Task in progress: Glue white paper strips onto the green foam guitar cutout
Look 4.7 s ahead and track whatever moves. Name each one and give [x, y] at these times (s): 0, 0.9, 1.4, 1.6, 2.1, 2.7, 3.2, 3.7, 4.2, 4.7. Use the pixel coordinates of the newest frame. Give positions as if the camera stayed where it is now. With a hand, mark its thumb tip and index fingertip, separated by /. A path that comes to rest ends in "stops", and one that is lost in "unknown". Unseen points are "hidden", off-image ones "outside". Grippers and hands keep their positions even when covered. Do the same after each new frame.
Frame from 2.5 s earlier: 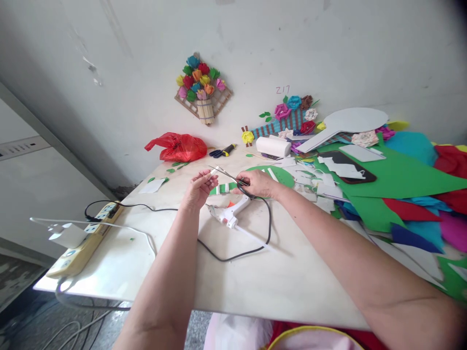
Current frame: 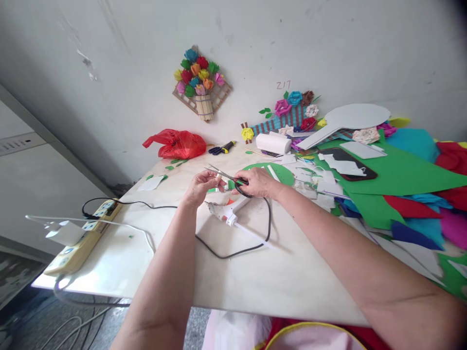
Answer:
black-handled scissors: [231, 178] [237, 168] [238, 170] [237, 170] [237, 170] [237, 171] [237, 171] [238, 171] [239, 169] [242, 163]
right hand: [233, 192]/[235, 183] [236, 179]/[239, 174] [236, 180]/[240, 175] [237, 180]/[240, 175] [237, 180]/[241, 175] [238, 180]/[240, 176] [236, 181]/[240, 176] [236, 180]/[241, 175] [237, 180]/[241, 175] [241, 173]/[244, 168]

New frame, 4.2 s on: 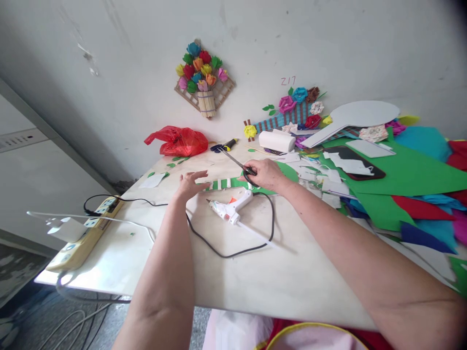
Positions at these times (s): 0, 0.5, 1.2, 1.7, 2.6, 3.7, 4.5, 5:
black-handled scissors: [242, 167] [245, 161] [257, 146] [250, 153] [247, 161] [245, 159] [245, 161] [237, 172]
white paper strip: [220, 184] [219, 185] [226, 166] [236, 169] [222, 166] [226, 166] [226, 169] [221, 166]
left hand: [210, 184]/[210, 174] [219, 182]/[215, 185] [225, 171]/[224, 174] [236, 176]/[232, 177] [224, 167]/[225, 168] [230, 169]/[228, 170] [227, 174]/[227, 175] [222, 170]/[223, 168]
right hand: [240, 178]/[244, 173] [244, 171]/[247, 166] [248, 159]/[253, 152] [239, 165]/[244, 155] [238, 174]/[243, 165] [232, 172]/[240, 161] [236, 174]/[239, 167] [234, 187]/[239, 180]

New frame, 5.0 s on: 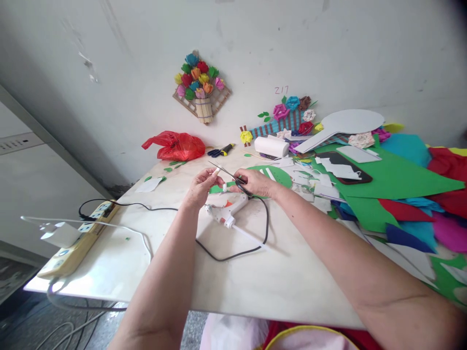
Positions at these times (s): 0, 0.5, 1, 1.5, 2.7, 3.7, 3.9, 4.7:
black-handled scissors: [233, 177] [233, 177] [232, 176] [232, 176] [236, 169] [238, 167] [240, 170] [235, 179]
white paper strip: [217, 171] [218, 173] [218, 173] [218, 173] [222, 178] [222, 172] [221, 173] [224, 179]
left hand: [218, 174]/[219, 172] [219, 176]/[219, 173] [220, 176]/[220, 173] [220, 175]/[220, 174] [222, 181]/[221, 179] [225, 175]/[224, 176] [224, 177]/[223, 174] [225, 182]/[225, 181]
right hand: [230, 191]/[235, 184] [229, 189]/[233, 184] [228, 190]/[233, 184] [229, 190]/[234, 183] [231, 185]/[233, 175] [228, 179]/[233, 172] [235, 182]/[238, 177] [239, 195]/[238, 182]

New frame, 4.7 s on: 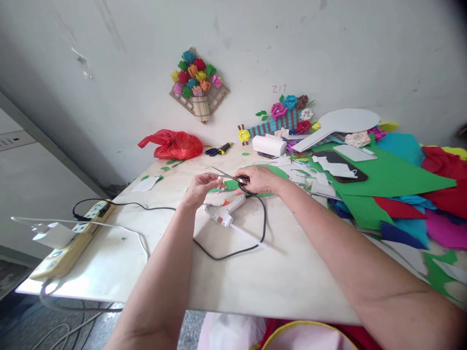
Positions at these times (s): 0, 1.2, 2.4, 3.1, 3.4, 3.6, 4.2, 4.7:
white paper strip: [221, 178] [220, 180] [221, 180] [209, 176] [209, 178] [210, 181] [213, 187] [211, 188]
left hand: [222, 181]/[222, 180] [222, 182]/[223, 183] [224, 183]/[224, 185] [212, 178]/[209, 178] [214, 181]/[210, 176] [213, 181]/[212, 179] [213, 187]/[216, 186] [207, 192]/[213, 184]
right hand: [237, 194]/[236, 180] [235, 194]/[235, 185] [233, 195]/[235, 186] [236, 194]/[245, 195] [234, 187]/[244, 189] [233, 185]/[242, 186] stops

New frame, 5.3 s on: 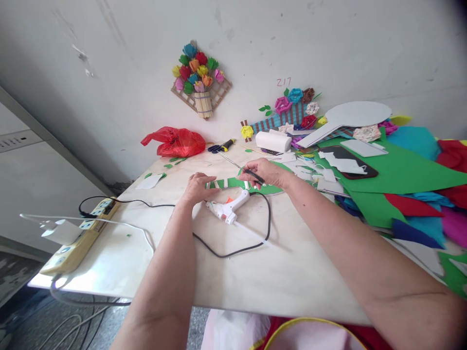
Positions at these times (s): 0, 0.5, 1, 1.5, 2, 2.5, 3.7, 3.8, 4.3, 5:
white paper strip: [217, 184] [216, 184] [216, 184] [216, 184] [216, 184] [216, 184] [217, 184] [217, 185] [217, 185] [220, 174]
left hand: [218, 189]/[217, 179] [218, 189]/[218, 177] [211, 177]/[212, 170] [218, 189]/[218, 178] [219, 189]/[217, 177] [208, 178]/[209, 175] [216, 183]/[211, 183] [216, 183]/[211, 184] [216, 184]/[212, 183] [212, 178]/[211, 178]

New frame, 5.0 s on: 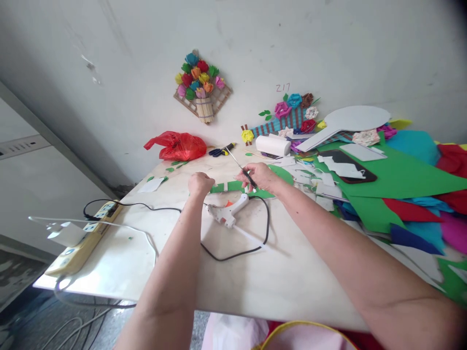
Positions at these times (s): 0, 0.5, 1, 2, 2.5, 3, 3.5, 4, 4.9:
black-handled scissors: [243, 170] [243, 166] [247, 163] [251, 163] [251, 162] [249, 165] [245, 166] [244, 170] [239, 177]
white paper strip: [220, 178] [223, 167] [234, 174] hidden hidden [235, 180] [237, 178] [228, 175] [227, 177]
left hand: [212, 182]/[211, 182] [228, 168]/[220, 162] [233, 174]/[227, 170] [235, 194]/[240, 192] [234, 191]/[235, 190] [239, 184]/[234, 182] [238, 183]/[237, 180] [233, 178]/[231, 179] [231, 180]/[229, 180]
right hand: [233, 179]/[240, 179] [231, 176]/[237, 170] [235, 174]/[241, 165] [241, 171]/[245, 165] [242, 169]/[246, 164] [239, 175]/[244, 166] [239, 177]/[240, 167] [240, 180]/[241, 176] [241, 193]/[242, 184]

